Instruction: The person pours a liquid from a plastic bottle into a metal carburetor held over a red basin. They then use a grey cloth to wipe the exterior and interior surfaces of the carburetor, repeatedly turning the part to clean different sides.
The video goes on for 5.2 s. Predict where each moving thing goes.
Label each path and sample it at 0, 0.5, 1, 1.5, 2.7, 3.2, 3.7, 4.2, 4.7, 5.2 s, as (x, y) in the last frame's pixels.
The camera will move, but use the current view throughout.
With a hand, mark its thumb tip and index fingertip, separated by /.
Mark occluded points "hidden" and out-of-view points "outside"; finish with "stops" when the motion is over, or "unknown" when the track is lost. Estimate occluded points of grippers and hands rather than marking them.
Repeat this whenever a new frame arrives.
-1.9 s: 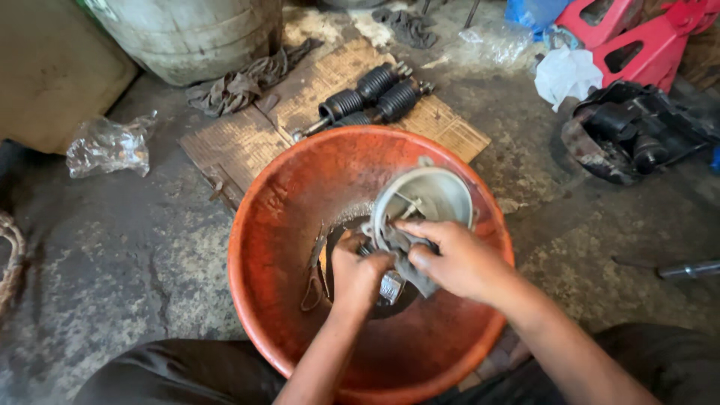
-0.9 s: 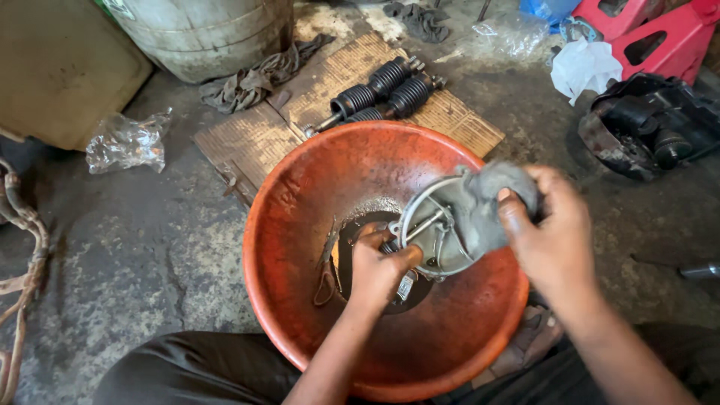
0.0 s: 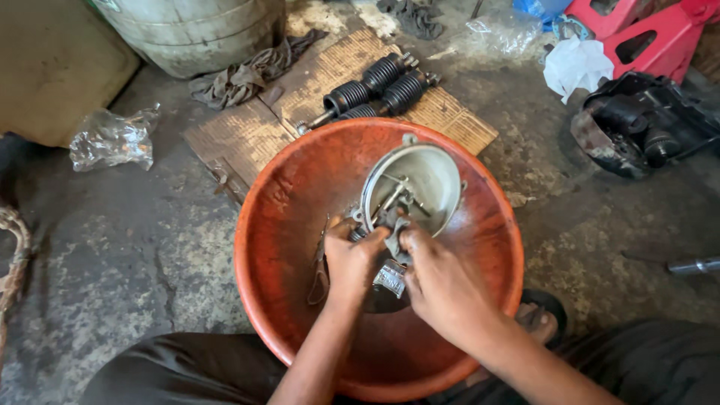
round metal carburetor housing: (411, 191) (411, 192) (415, 188) (420, 202) (428, 192) (410, 189) (424, 203) (416, 211) (429, 216) (437, 205)
grey wiping cloth: (397, 233) (463, 199) (440, 217) (412, 234) (420, 224) (433, 222) (400, 235) (392, 255) (415, 260) (414, 247)
left hand: (383, 232)/(382, 226) (386, 221)/(388, 220) (376, 207)/(386, 224) (371, 205)/(381, 233) (384, 204)/(383, 241) (360, 196)/(374, 219) (373, 214)/(382, 242) (358, 210)/(373, 229) (380, 216)/(390, 239) (390, 220)/(391, 250)
right hand: (409, 271)/(410, 232) (478, 217)/(485, 198) (451, 216)/(456, 201) (418, 232)/(418, 221) (426, 242)/(414, 225) (435, 226)/(422, 198) (407, 257)/(388, 222) (401, 272)/(382, 242) (409, 271)/(393, 241) (418, 255)/(411, 206)

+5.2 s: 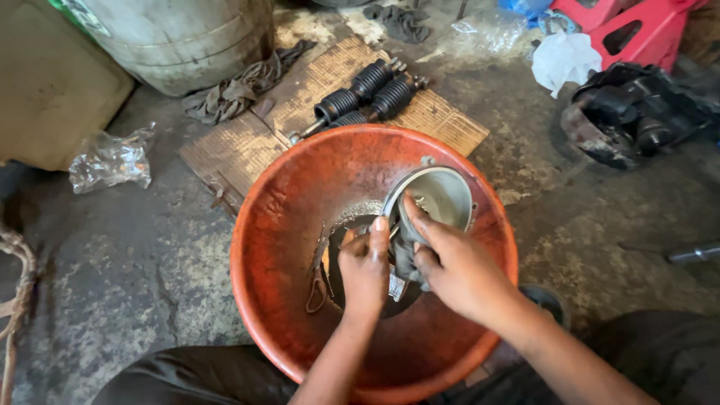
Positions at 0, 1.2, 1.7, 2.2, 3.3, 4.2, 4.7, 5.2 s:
round metal carburetor housing: (429, 207) (407, 212) (401, 217) (414, 234) (431, 244) (349, 237) (373, 280) (333, 247)
grey wiping cloth: (407, 250) (431, 219) (421, 199) (439, 223) (444, 219) (572, 143) (410, 213) (495, 186)
left hand: (383, 224)/(386, 254) (357, 215)/(371, 244) (360, 218)/(366, 246) (376, 226)/(379, 247) (406, 266)/(408, 255) (360, 257)/(366, 290) (403, 269)/(427, 296) (346, 273)/(357, 304)
right hand: (412, 258)/(402, 209) (438, 237)/(431, 211) (441, 236)/(413, 198) (426, 217)/(443, 201) (443, 219)/(467, 194) (602, 150)/(611, 116) (421, 232)/(403, 216) (550, 181)/(505, 174)

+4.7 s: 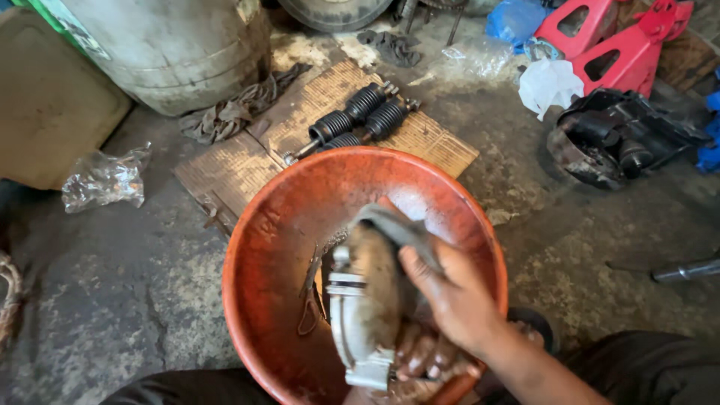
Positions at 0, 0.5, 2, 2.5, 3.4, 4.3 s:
round metal carburetor housing: (366, 301) (326, 268) (311, 218) (378, 240) (395, 231) (362, 233)
grey wiping cloth: (402, 234) (484, 208) (491, 204) (399, 219) (382, 266) (499, 201)
left hand: (395, 290)/(419, 318) (339, 294)/(349, 326) (273, 238)/(301, 235) (345, 246)/(347, 282) (347, 261)/(376, 273) (299, 241)/(331, 228)
right hand: (413, 253)/(395, 237) (537, 204)/(494, 196) (539, 192)/(490, 187) (411, 251)/(397, 226) (389, 301)/(364, 269) (528, 212)/(523, 189)

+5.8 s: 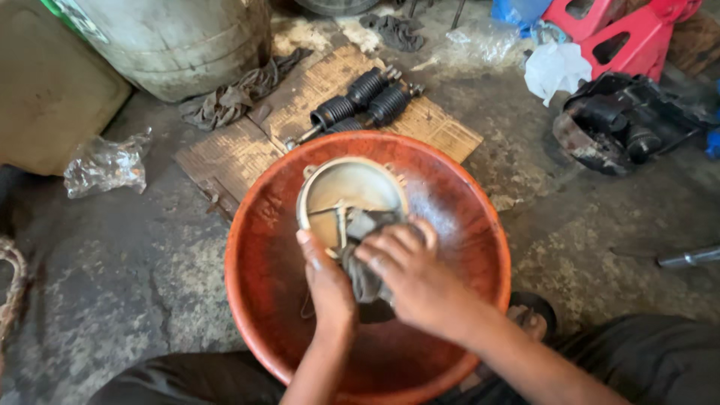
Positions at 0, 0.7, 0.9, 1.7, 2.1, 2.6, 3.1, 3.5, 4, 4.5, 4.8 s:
round metal carburetor housing: (351, 208) (392, 238) (379, 239) (324, 208) (368, 225) (368, 230) (331, 226) (431, 401) outside outside outside
grey wiping cloth: (369, 250) (451, 252) (448, 235) (352, 273) (377, 241) (386, 251) (465, 214) (511, 183) (478, 187) (435, 199) (397, 192)
left hand: (304, 238)/(347, 237) (314, 219)/(367, 209) (306, 217)/(356, 209) (256, 217)/(305, 210) (330, 224)/(366, 249) (336, 222)/(359, 253) (265, 207)/(305, 199) (416, 339)/(431, 356) outside (437, 244)/(439, 197) (386, 206)/(382, 198)
right hand: (399, 277)/(363, 247) (456, 221)/(438, 215) (463, 217)/(448, 213) (353, 317)/(339, 265) (371, 262)/(384, 210) (377, 276)/(391, 217) (493, 211)/(489, 198) (543, 167)/(521, 164) (523, 154)/(483, 156) (453, 193)/(461, 188) (408, 226)/(413, 209)

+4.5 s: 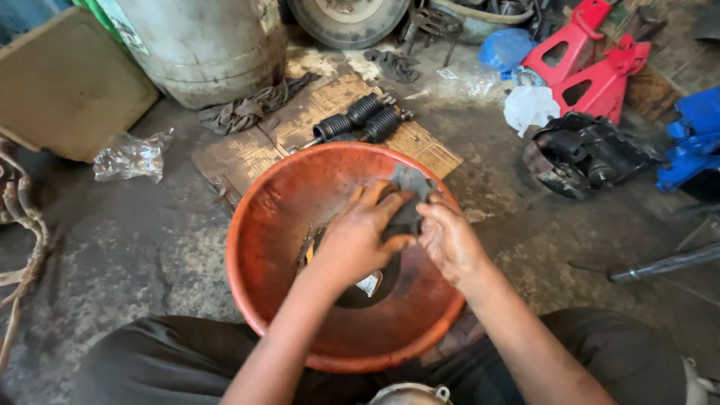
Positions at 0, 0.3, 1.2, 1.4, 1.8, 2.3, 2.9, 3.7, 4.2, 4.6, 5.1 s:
grey wiping cloth: (407, 200) (377, 194) (391, 252) (405, 261) (416, 259) (395, 294) (445, 252) (430, 248) (416, 238) (545, 186) (428, 252)
left hand: (404, 235)/(407, 195) (365, 203)/(363, 198) (352, 195)/(356, 200) (351, 194)/(352, 200) (412, 244)/(413, 214) (395, 222)/(397, 220) (356, 232)/(396, 177) (319, 218)/(366, 165) (435, 288)/(412, 190) (289, 198)/(349, 155) (283, 208)/(361, 166)
right hand: (426, 199)/(433, 196) (386, 227)/(391, 212) (428, 208)/(414, 219) (435, 225)/(412, 243) (429, 209)/(405, 214) (396, 238)/(375, 250) (435, 227)/(434, 215) (446, 210)/(420, 210) (430, 229)/(420, 215) (572, 150)/(551, 142) (396, 249)/(394, 238)

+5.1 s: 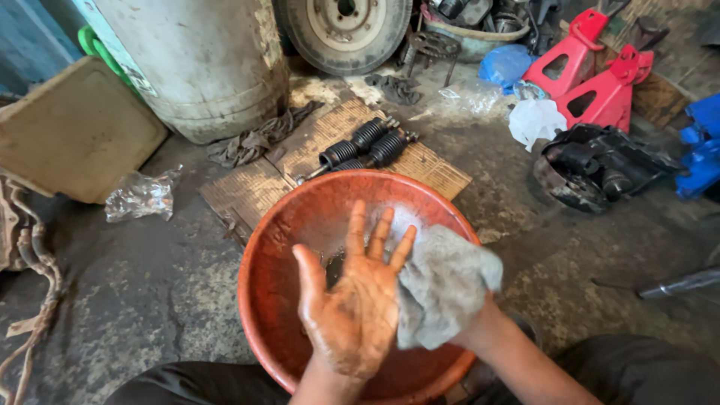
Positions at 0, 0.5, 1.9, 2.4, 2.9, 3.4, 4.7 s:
grey wiping cloth: (444, 283) (487, 234) (459, 276) (450, 286) (451, 289) (451, 275) (483, 243)
left hand: (289, 251)/(369, 199) (302, 246)/(384, 188) (417, 329)/(390, 242) (387, 353)/(373, 271) (357, 348)/(361, 275) (378, 296)/(399, 227) (374, 266)/(401, 227)
right hand: (411, 281)/(408, 269) (507, 208)/(496, 205) (450, 247)/(440, 246) (433, 268)/(427, 268) (434, 276)/(432, 276) (414, 263)/(419, 241) (442, 245)/(450, 214)

